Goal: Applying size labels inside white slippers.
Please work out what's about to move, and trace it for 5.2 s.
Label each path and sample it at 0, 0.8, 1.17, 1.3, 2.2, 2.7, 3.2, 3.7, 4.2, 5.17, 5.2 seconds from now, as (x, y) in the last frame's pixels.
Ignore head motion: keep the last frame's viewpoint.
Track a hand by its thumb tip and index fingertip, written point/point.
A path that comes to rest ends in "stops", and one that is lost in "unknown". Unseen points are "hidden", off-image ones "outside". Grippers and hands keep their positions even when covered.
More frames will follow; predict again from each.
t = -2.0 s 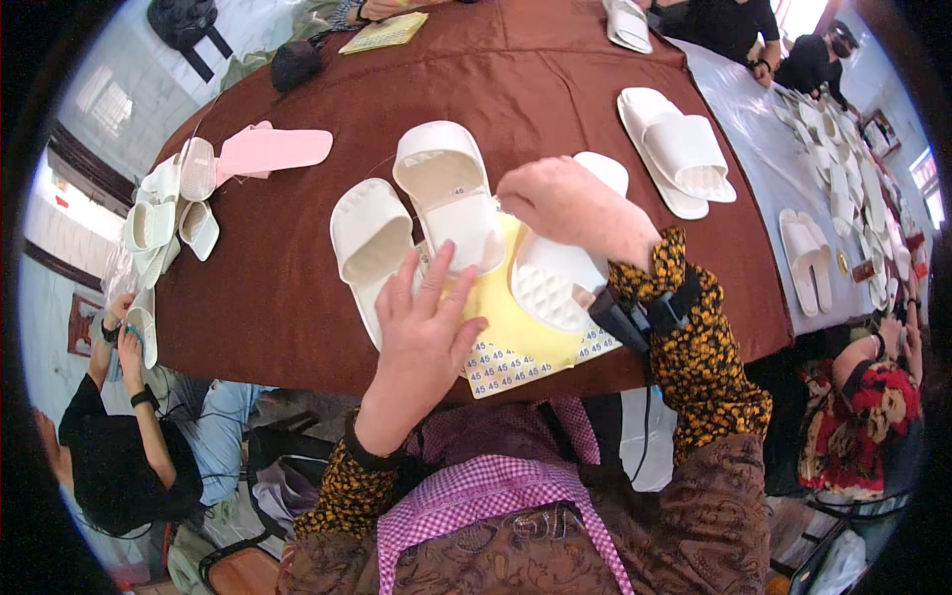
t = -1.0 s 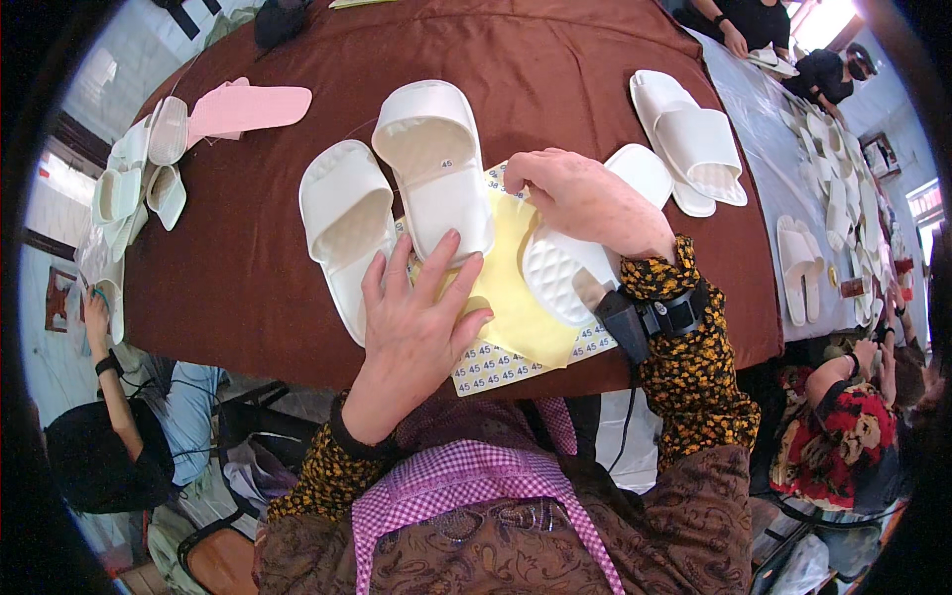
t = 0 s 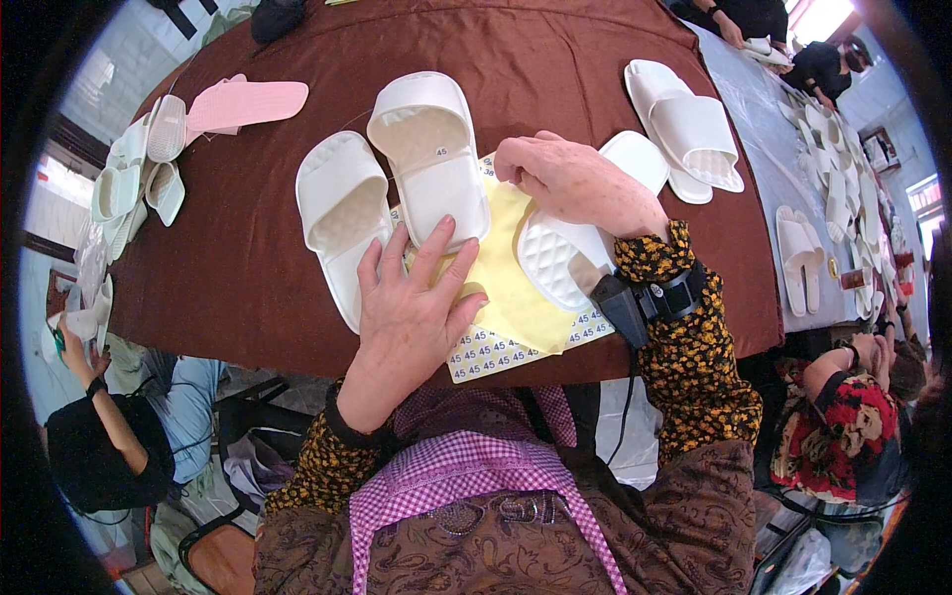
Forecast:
white slipper: (345, 220) (345, 220) (345, 220) (345, 220) (345, 220) (345, 220) (351, 227) (353, 221) (362, 218) (380, 210) (381, 211)
right hand: (522, 179)/(510, 171) (525, 176)/(512, 170) (520, 178)/(508, 170) (520, 178)/(509, 170) (539, 151)/(521, 144) (474, 169)/(445, 166) (388, 232)/(363, 228) (391, 236)/(373, 232) (410, 224)/(386, 226) (443, 226)/(417, 222) (444, 226)/(418, 223)

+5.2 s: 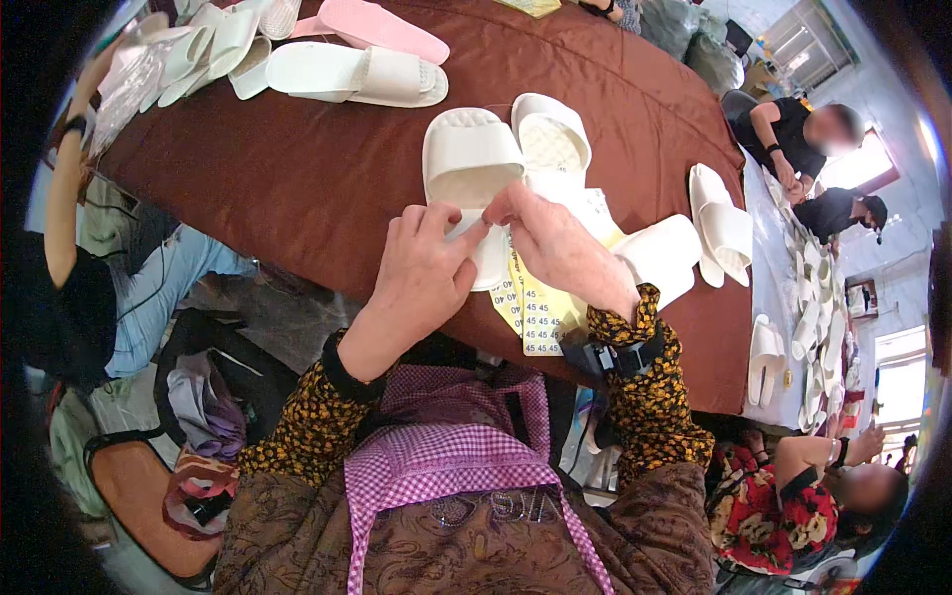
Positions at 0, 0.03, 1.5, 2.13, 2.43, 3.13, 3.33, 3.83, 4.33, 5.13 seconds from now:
white slipper: (472, 187) (472, 188) (477, 188) (480, 180) (481, 180) (483, 179) (483, 178) (483, 177) (483, 178) (492, 177)
right hand: (522, 224)/(501, 212) (523, 225)/(502, 213) (533, 233)/(515, 225) (530, 240)/(509, 229) (528, 243)/(507, 232) (530, 235)/(505, 220) (533, 228)/(510, 214) (536, 223)/(513, 214) (529, 232)/(512, 228) (579, 178)/(565, 161)

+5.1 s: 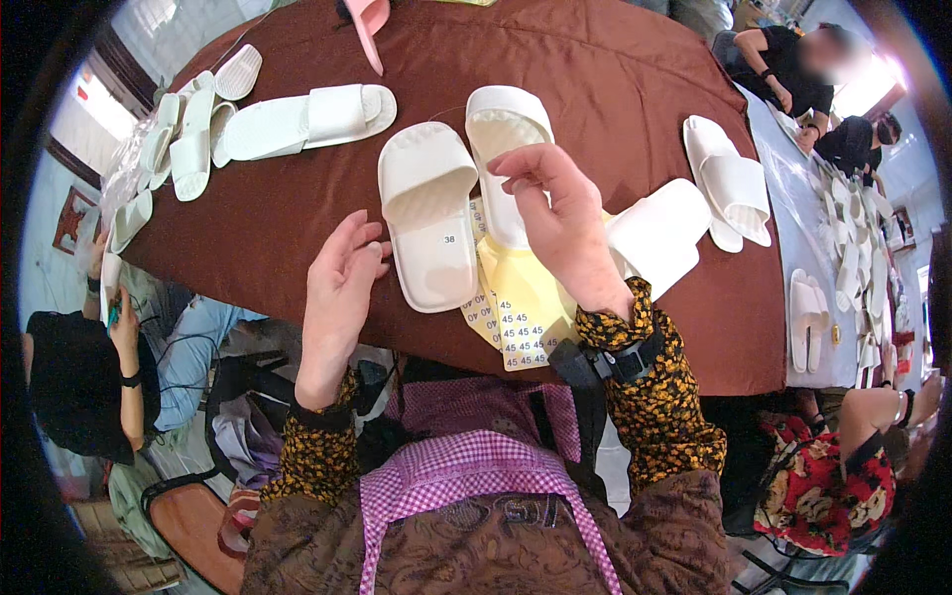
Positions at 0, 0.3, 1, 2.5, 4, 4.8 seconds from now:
white slipper: (430, 216) (430, 216) (430, 216) (429, 195) (426, 199) (481, 139)
white slipper: (506, 156) (506, 156) (506, 156) (506, 156) (506, 156) (534, 40)
small size label sticker: (449, 239) (449, 239) hidden (465, 223) hidden hidden
left hand: (369, 242)/(364, 213) (365, 263)/(376, 241) (403, 248)/(427, 247) (420, 240)/(423, 224) (412, 244)/(415, 227) (400, 249)/(412, 239)
right hand: (526, 186)/(504, 174) (536, 169)/(528, 143) (498, 198)/(487, 171) (553, 100)/(543, 77) (474, 176)/(458, 155) (506, 93)/(507, 66)

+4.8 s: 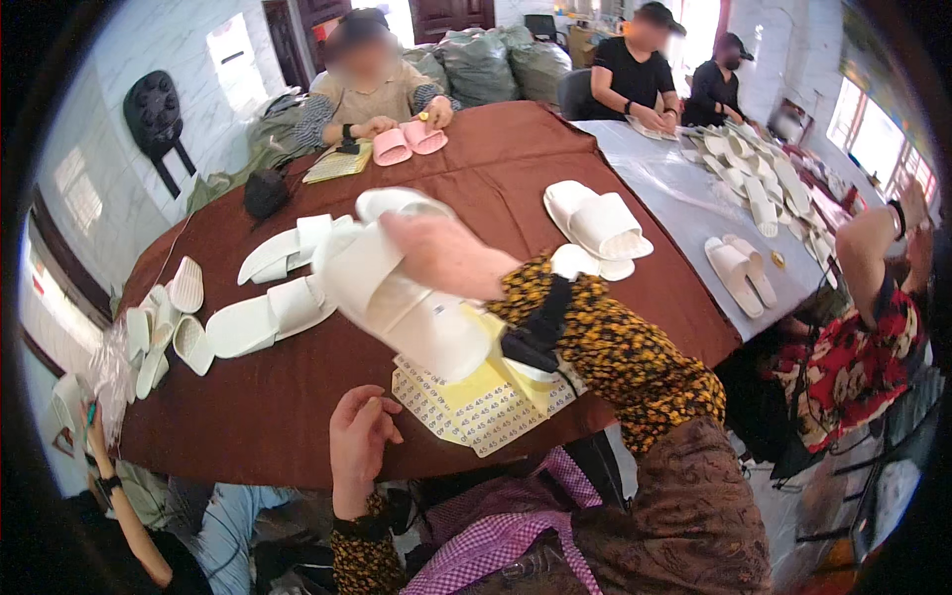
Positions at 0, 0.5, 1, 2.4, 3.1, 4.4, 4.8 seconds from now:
white slipper: (399, 297) (576, 167) (555, 206) stops
white slipper: (405, 208) (600, 99) (642, 205) stops
white slipper: (295, 305) (295, 305) (295, 305) (295, 305) (295, 305) (344, 281) (396, 266)
white slipper: (240, 327) (240, 327) (240, 327) (240, 327) (240, 327) (269, 283) (297, 259)
left hand: (375, 400)/(381, 390) (384, 400)/(393, 395) (385, 395)/(395, 392) (378, 395)/(386, 391) (265, 369)/(258, 356) (257, 312)/(245, 298) (277, 302)/(258, 273)
right hand: (404, 255)/(396, 234) (602, 132)/(600, 100) (601, 197)/(598, 175) (517, 281)/(503, 279) unknown

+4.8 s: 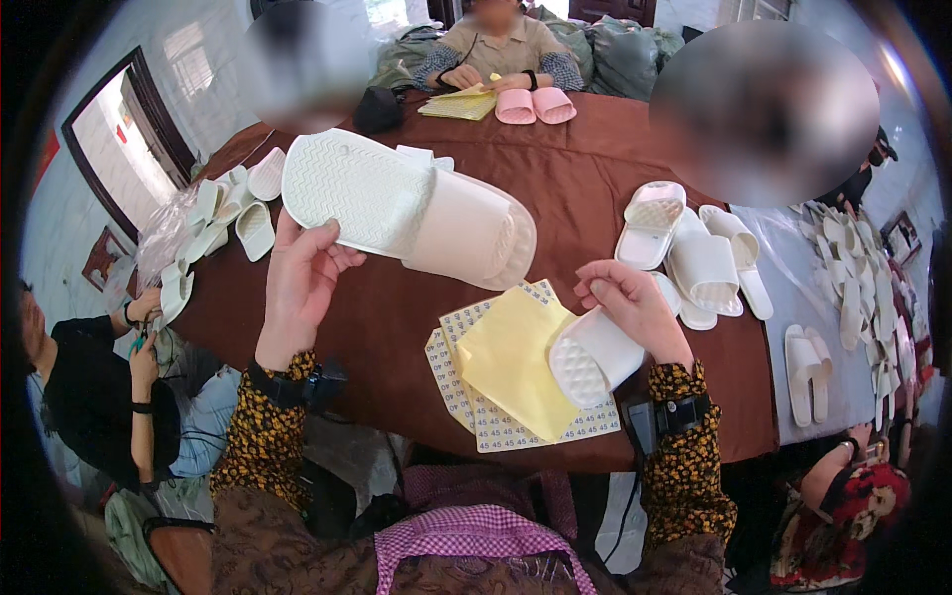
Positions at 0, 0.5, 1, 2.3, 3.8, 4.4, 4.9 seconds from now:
white slipper: (464, 228) (546, 258) (533, 272) (574, 200) (516, 268) (530, 271) (535, 280)
white slipper: (360, 189) (430, 215) (424, 264) (399, 256) (394, 270) (431, 291) (437, 309)
left hand: (330, 224)/(323, 190) (403, 257)/(390, 211) (336, 250)/(377, 239) (308, 277)/(319, 258) (354, 307)/(357, 277) (385, 323)/(394, 303) (411, 313)/(426, 260)
right hand: (594, 284)/(580, 275) (585, 293)/(576, 263) (584, 292)/(582, 257) (656, 243)/(649, 225) (585, 300)/(569, 270) (572, 297)/(568, 270) (554, 319)/(548, 273)

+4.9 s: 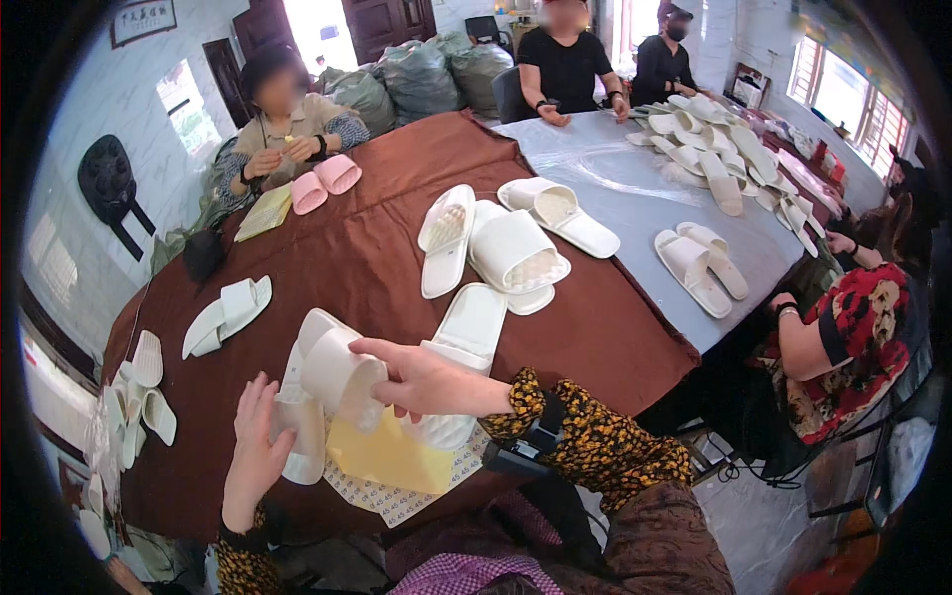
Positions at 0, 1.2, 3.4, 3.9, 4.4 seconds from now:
white slipper: (341, 367) (319, 377) stops
white slipper: (299, 424) (303, 443) (303, 443) (298, 390) (300, 419)
left hand: (284, 436)/(271, 387) (293, 389)/(299, 387) (274, 342)/(293, 340) (281, 391)/(253, 360) (274, 402)/(268, 353)
right hand: (379, 389)/(360, 348) (374, 381)/(358, 352) (386, 365)/(374, 366) (386, 356)/(377, 350) (395, 339)/(385, 334)

